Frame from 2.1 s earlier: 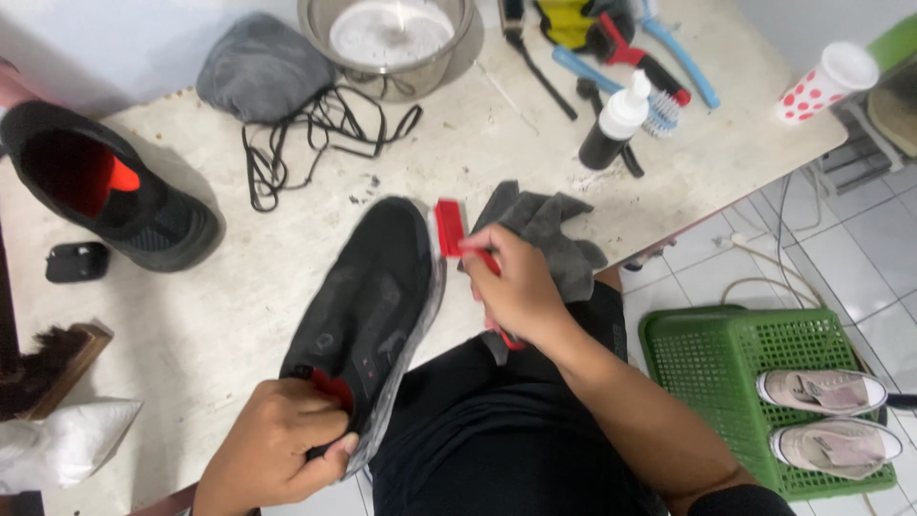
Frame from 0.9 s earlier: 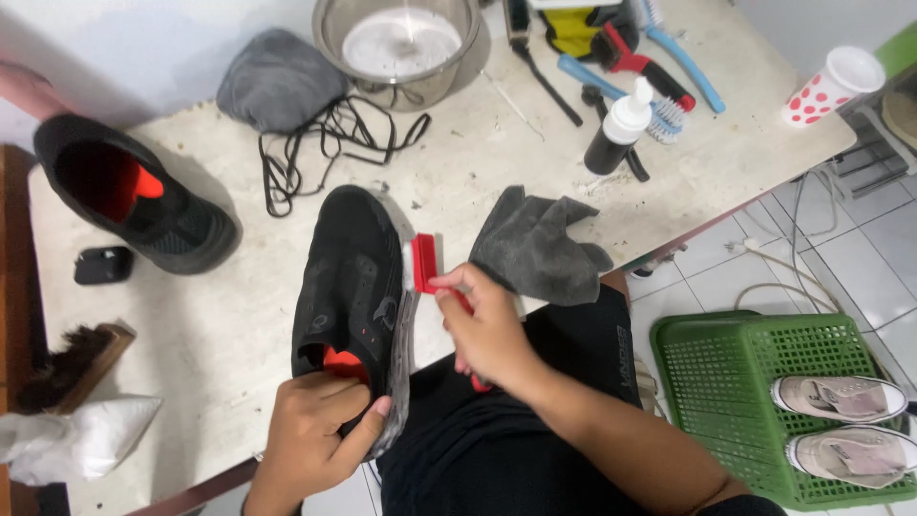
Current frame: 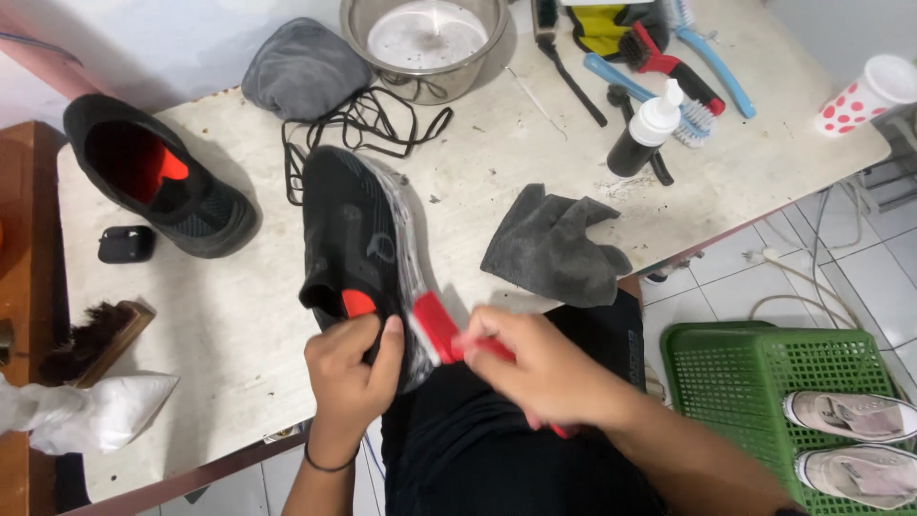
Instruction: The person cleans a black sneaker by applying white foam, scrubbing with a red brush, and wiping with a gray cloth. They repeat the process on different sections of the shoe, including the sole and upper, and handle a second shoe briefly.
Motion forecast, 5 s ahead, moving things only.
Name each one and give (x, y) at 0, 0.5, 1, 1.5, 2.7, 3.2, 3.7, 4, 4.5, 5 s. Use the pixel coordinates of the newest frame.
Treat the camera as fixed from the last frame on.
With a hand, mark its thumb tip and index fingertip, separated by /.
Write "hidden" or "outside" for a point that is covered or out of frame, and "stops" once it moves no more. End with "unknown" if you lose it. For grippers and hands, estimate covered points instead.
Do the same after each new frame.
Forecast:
black sneaker with orange insole: (358, 258) (354, 243) (352, 243) (329, 239) (340, 239) (346, 264) (351, 286) (377, 317) (373, 325) (371, 327)
red brush with red and black handle: (480, 351) (478, 329) (488, 354) (478, 344) (488, 338) (505, 321) (490, 339) (468, 411) (480, 343) (484, 341)
left hand: (390, 318)/(364, 367) (407, 294)/(391, 339) (388, 278)/(376, 337) (377, 268)/(374, 325) (385, 270)/(395, 317) (347, 303)/(358, 362) (355, 337)/(343, 393) (355, 388)/(325, 434) (349, 406)/(315, 442) (344, 410)/(313, 446)
right hand: (466, 353)/(467, 365) (461, 319)/(461, 337) (469, 355)/(473, 362) (465, 348)/(468, 342) (474, 341)/(478, 338) (497, 328)/(500, 308) (479, 338)/(425, 305) (438, 414)/(474, 396) (472, 337)/(430, 335) (485, 340)/(435, 310)

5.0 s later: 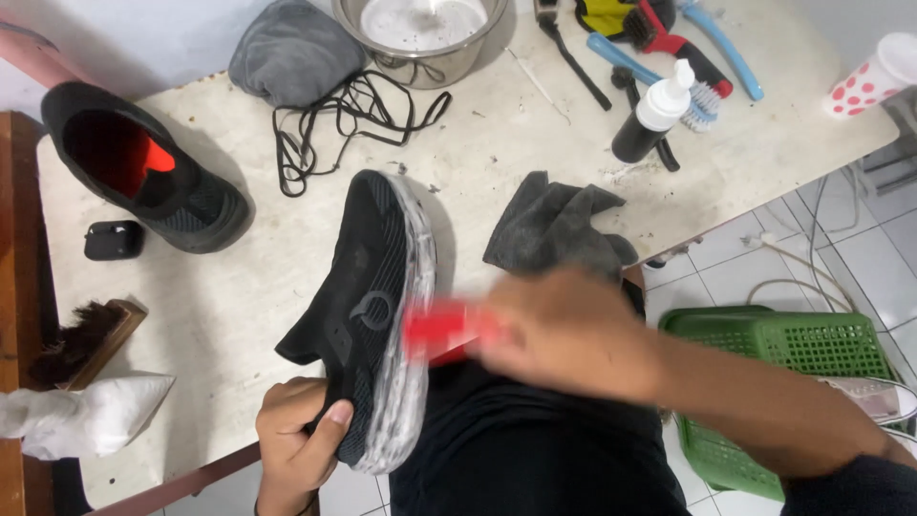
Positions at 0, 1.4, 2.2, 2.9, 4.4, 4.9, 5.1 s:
black sneaker with orange insole: (368, 315) (380, 310) (378, 313) (341, 313) (385, 339) (392, 318) (393, 305)
red brush with red and black handle: (484, 327) (485, 309) (519, 234) (534, 109) (538, 132) stops
dark gray cloth: (556, 231) (556, 231) (556, 231) (556, 231) (485, 209) (458, 250) (441, 274)
left hand: (343, 400)/(313, 436) (355, 392)/(329, 429) (354, 397)/(321, 432) (281, 394)/(262, 423) (319, 431)/(276, 441) (343, 394)/(313, 426) (377, 377)/(344, 421)
right hand: (485, 326)/(433, 297) (473, 324)/(470, 296) (505, 249)/(502, 231) (522, 117)/(529, 81) (501, 171)/(518, 164) (470, 238)/(446, 203) (468, 298)/(439, 275)

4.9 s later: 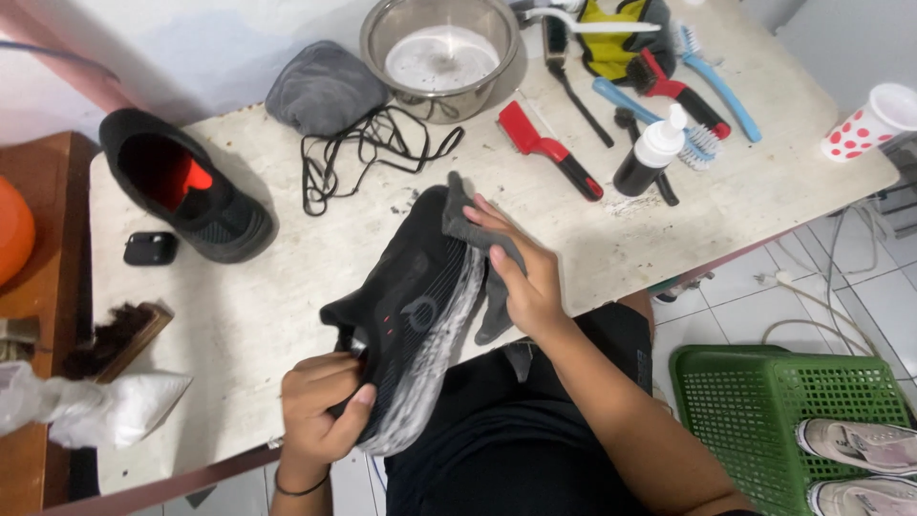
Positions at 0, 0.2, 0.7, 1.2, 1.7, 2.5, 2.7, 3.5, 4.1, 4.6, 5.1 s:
black sneaker with orange insole: (415, 315) (417, 303) (424, 267) (432, 257) (418, 254) (438, 277) (437, 279) (436, 278) (420, 300) (407, 296) (438, 302)
dark gray cloth: (483, 247) (464, 266) (485, 362) (521, 346) (486, 321) (502, 334) (496, 340) (483, 344) (602, 249) (522, 291) (508, 296)
left hand: (369, 381)/(338, 412) (400, 368)/(367, 408) (436, 301)/(415, 360) (452, 289)/(437, 348) (417, 307)/(436, 357) (446, 325)/(428, 379) (444, 327)/(424, 379) (444, 325)/(425, 377) (376, 350)/(353, 397) (362, 363)/(365, 391) (404, 369)/(366, 394)
right hand: (491, 244)/(470, 213) (487, 299)/(461, 277) (493, 429)/(460, 404) (477, 380)/(504, 352) (465, 359)/(448, 325) (511, 373)/(511, 366) (512, 366)/(509, 359) (475, 364)/(474, 352) (677, 192)/(602, 202) (515, 336)/(502, 299) (490, 293)/(491, 283)

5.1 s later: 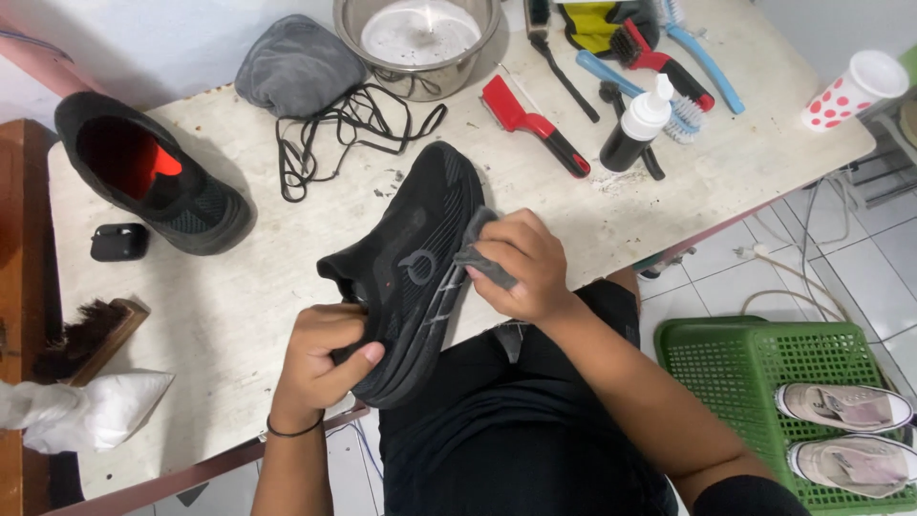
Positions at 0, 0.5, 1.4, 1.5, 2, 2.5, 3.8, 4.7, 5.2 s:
black sneaker with orange insole: (415, 272) (423, 280) (431, 274) (427, 275) (422, 274) (411, 259) (389, 277) (408, 275) (411, 274)
dark gray cloth: (483, 252) (484, 259) (450, 337) (485, 273) (507, 256) (430, 330) (460, 240) (515, 239) (507, 249)
left hand: (382, 340)/(344, 367) (396, 340)/(357, 370) (396, 334)/(355, 362) (395, 337)/(355, 366) (386, 335)/(357, 366) (368, 328)/(347, 360) (353, 329)/(335, 356) (360, 338)/(341, 370) (365, 338)/(342, 366)
right hand: (469, 263)/(470, 253) (465, 282)/(478, 269) (445, 394)/(445, 389) (463, 304)/(479, 285) (512, 243)/(519, 240) (446, 374)/(401, 368) (483, 256)/(420, 251) (540, 233)/(510, 217) (530, 229)/(511, 218)

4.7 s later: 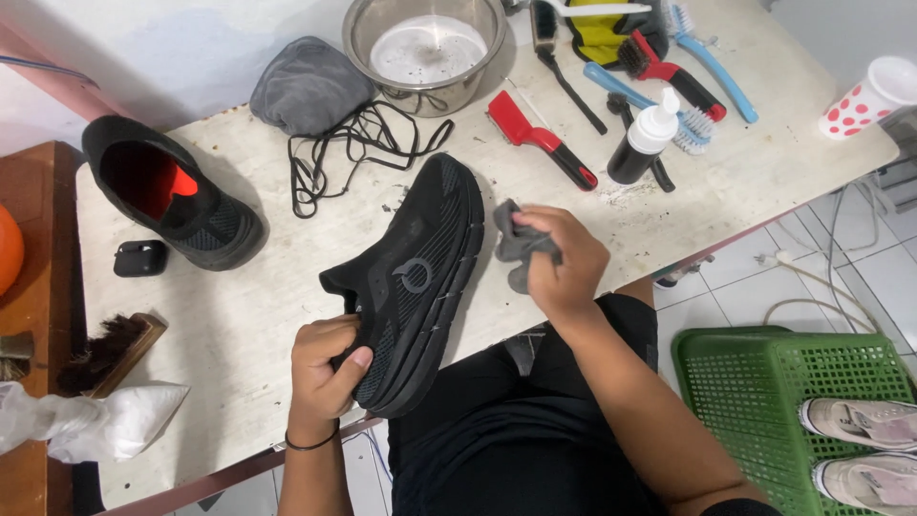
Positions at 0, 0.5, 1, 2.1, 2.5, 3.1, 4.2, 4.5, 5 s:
dark gray cloth: (521, 244) (513, 253) (510, 267) (486, 284) (476, 288) (469, 299) (478, 314) (504, 278) (468, 249)
left hand: (368, 343)/(351, 375) (372, 344)/(351, 371) (375, 343)/(360, 372) (382, 344)/(368, 375) (380, 345)/(370, 373) stops
right hand: (546, 237)/(516, 221) (536, 233)/(517, 222) (537, 262)/(496, 254) (494, 278)/(465, 275) (492, 284)/(459, 281) (480, 290)/(454, 293) (480, 313)/(457, 316) (516, 289)/(486, 270) (500, 261)/(457, 234)

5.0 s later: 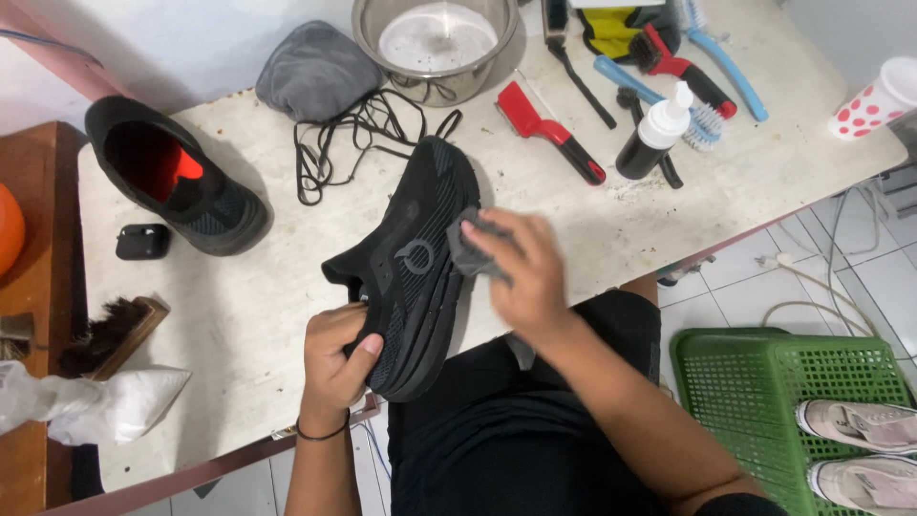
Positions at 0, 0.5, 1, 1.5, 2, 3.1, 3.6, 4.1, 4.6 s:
black sneaker with orange insole: (411, 264) (415, 263) (430, 264) (418, 251) (451, 228) (448, 232) (447, 214) (428, 208) (415, 201)
dark gray cloth: (476, 244) (461, 292) (474, 338) (565, 205) (565, 205) (565, 205) (565, 205) (565, 205) (543, 203)
left hand: (376, 334)/(372, 359) (383, 331)/(381, 358) (395, 323)/(374, 359) (367, 358)/(368, 375) (450, 360)/(431, 331) (431, 375)/(410, 326) (484, 317)/(440, 225) (439, 313)/(400, 212) (403, 308)/(357, 218)
right hand: (507, 256)/(466, 228) (487, 294)/(439, 288) (511, 388)/(459, 364) (495, 287)/(496, 174) (475, 271)/(470, 223) (470, 287)/(483, 217) (474, 275)/(494, 194) (456, 286)/(494, 184) (530, 229)/(541, 191)

